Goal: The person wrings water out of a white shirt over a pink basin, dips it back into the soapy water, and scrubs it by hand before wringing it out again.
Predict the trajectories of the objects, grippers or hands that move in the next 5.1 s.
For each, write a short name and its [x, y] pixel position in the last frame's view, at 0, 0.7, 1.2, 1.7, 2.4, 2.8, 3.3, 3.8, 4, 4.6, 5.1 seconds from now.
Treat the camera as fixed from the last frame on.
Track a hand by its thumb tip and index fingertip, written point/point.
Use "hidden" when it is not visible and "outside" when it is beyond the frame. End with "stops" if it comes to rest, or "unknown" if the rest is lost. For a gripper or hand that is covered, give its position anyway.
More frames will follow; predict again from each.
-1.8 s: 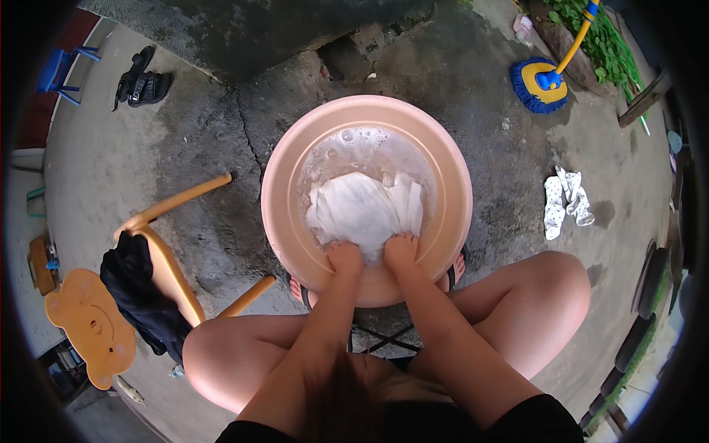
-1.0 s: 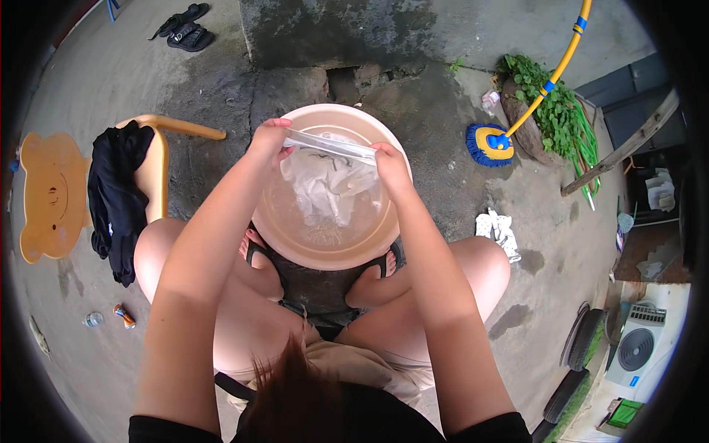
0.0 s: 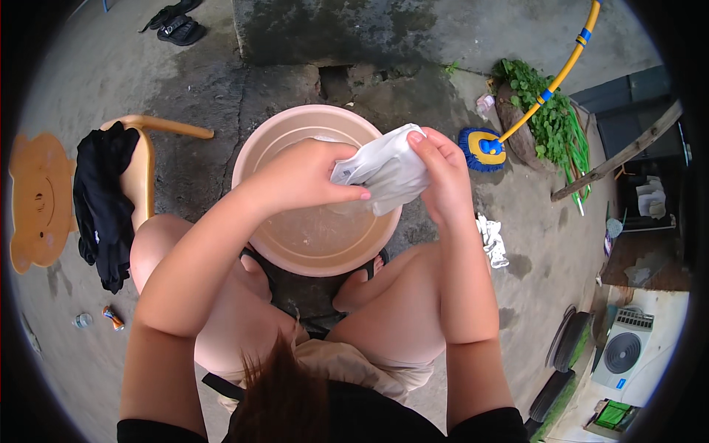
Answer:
white shirt with black print: [385, 172] [380, 170] [345, 201] [346, 200] [342, 183] [332, 181] [339, 171] [326, 185] [336, 175] [325, 181] [337, 186]
left hand: [365, 187]/[361, 172] [354, 139]/[359, 161] [354, 122]/[359, 155] [355, 143]/[370, 165] [338, 127]/[352, 153] [332, 129]/[345, 149] [331, 127]/[344, 155] [327, 118]/[341, 154] [329, 125]/[340, 161] [329, 125]/[343, 157] [333, 130]/[345, 164]
right hand: [412, 137]/[399, 141] [418, 137]/[404, 139] [346, 159]/[357, 168] [351, 142]/[362, 153] [324, 153]/[338, 166] [322, 149]/[338, 168] [338, 127]/[345, 146] [332, 133]/[341, 157] [337, 130]/[345, 152] [320, 146]/[333, 170] [341, 130]/[349, 153]

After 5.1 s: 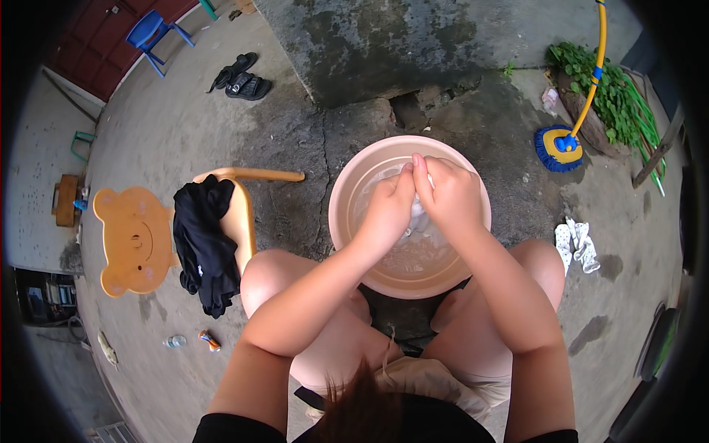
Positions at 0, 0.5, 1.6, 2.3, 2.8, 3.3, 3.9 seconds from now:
right hand: [411, 164]/[424, 182] [415, 160]/[424, 177] [418, 158]/[427, 174] [418, 166]/[425, 182] [416, 167]/[422, 184] [403, 178]/[414, 194] [417, 162]/[426, 179]

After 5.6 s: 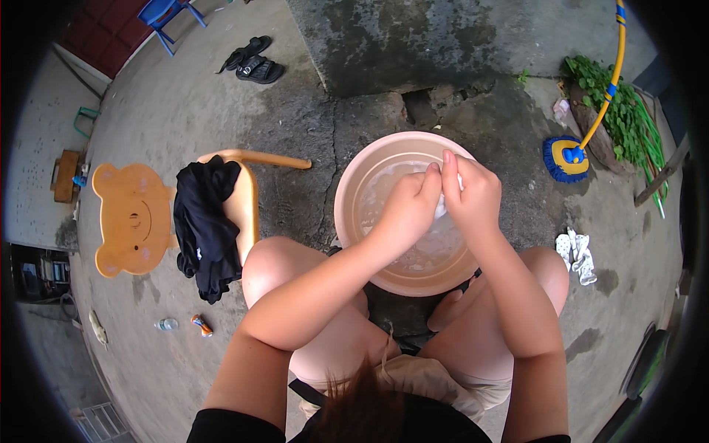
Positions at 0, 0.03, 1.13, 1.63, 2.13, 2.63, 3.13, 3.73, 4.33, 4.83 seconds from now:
white shirt with black print: [440, 207] [439, 210] [440, 206] [436, 205] [443, 205] [442, 206] [432, 216] [435, 215] [430, 223] [443, 204]
right hand: [442, 159]/[446, 177] [440, 162]/[445, 181] [443, 159]/[446, 177] [442, 164]/[444, 180] [432, 173]/[437, 186] [441, 160]/[446, 177] [434, 171]/[439, 187] [435, 171]/[441, 188] [435, 171]/[439, 184] [430, 176]/[434, 190]

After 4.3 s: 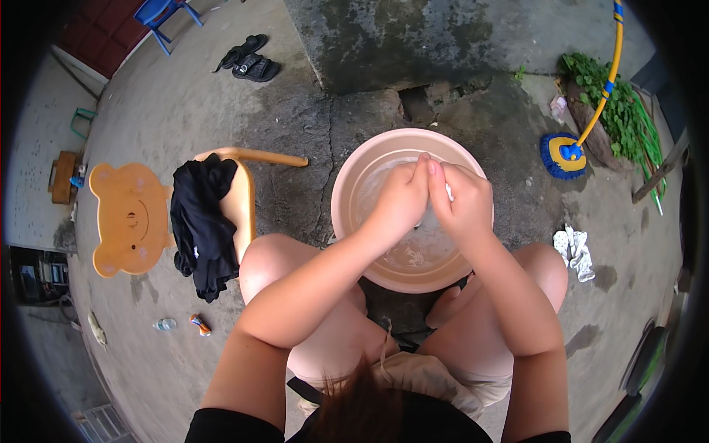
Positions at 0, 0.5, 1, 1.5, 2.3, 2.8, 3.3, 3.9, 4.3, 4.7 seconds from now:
white shirt with black print: [428, 218] [441, 199] [431, 214] [440, 202] [436, 207] [439, 201] [442, 201] [437, 207] [436, 205] [441, 203]
right hand: [432, 166]/[436, 180] [427, 171]/[431, 185] [433, 162]/[438, 180] [440, 155]/[443, 172] [439, 157]/[440, 171] [441, 155]/[442, 171] [442, 153]/[445, 171] [425, 174]/[431, 186] stops

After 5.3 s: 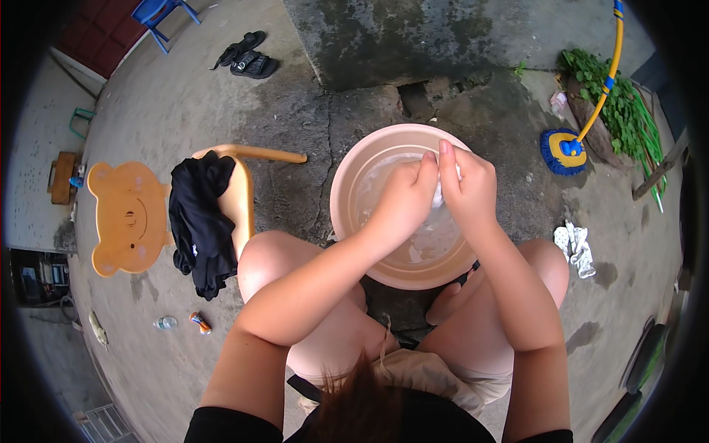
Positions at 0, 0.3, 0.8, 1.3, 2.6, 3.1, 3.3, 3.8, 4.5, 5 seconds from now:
white shirt with black print: [436, 199] [439, 198] [435, 199] [418, 215] [437, 169] [439, 191] [440, 175] [459, 158] [455, 183] [458, 193]
left hand: [427, 153]/[438, 186] [430, 157]/[440, 190] [430, 152]/[439, 189] [423, 148]/[433, 185] [401, 134]/[407, 130] [416, 177]/[414, 162] [410, 151]/[401, 143] [456, 203]/[432, 140] [467, 201]/[466, 182] [467, 204]/[461, 202]
right hand: [436, 152]/[437, 170] [438, 150]/[438, 168] [434, 154]/[439, 173] [424, 164]/[431, 181] [478, 174]/[475, 132] [481, 182]/[473, 168] [476, 167]/[470, 168] [490, 118]/[470, 120] [471, 120]/[454, 154] [476, 124]/[475, 169]

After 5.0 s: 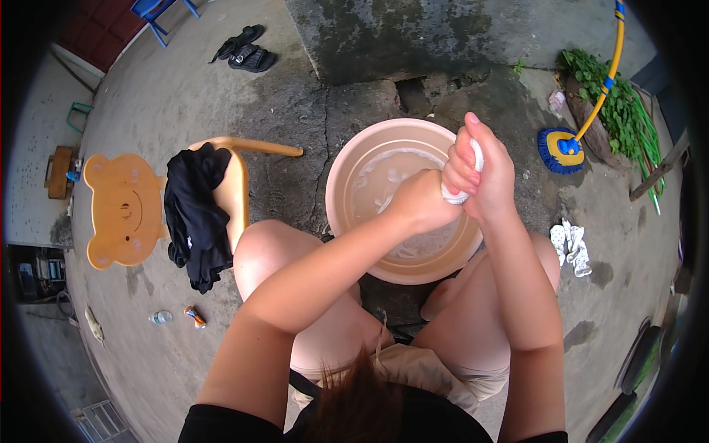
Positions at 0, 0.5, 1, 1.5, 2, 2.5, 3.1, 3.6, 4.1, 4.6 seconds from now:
white shirt with black print: [456, 186] [437, 152] [393, 140] [403, 121] [453, 164] [441, 174] [450, 183] [453, 193] [410, 140] [426, 146]
left hand: [466, 197]/[459, 195] [452, 170]/[448, 162] [403, 102]/[413, 129] [342, 74]/[394, 99] [441, 197]/[418, 128] [459, 212]/[461, 171] [463, 205]/[467, 170] [465, 217]/[462, 187] [447, 155]/[441, 135] [459, 176]/[447, 138]
right hand: [475, 116]/[474, 161] [479, 113]/[452, 117] [408, 215]/[407, 171] [470, 147]/[469, 129] [465, 153]/[465, 138] [421, 173]/[424, 119] [434, 147]/[427, 132] [449, 129]/[451, 159] [431, 180]/[436, 114] [410, 188]/[409, 157]

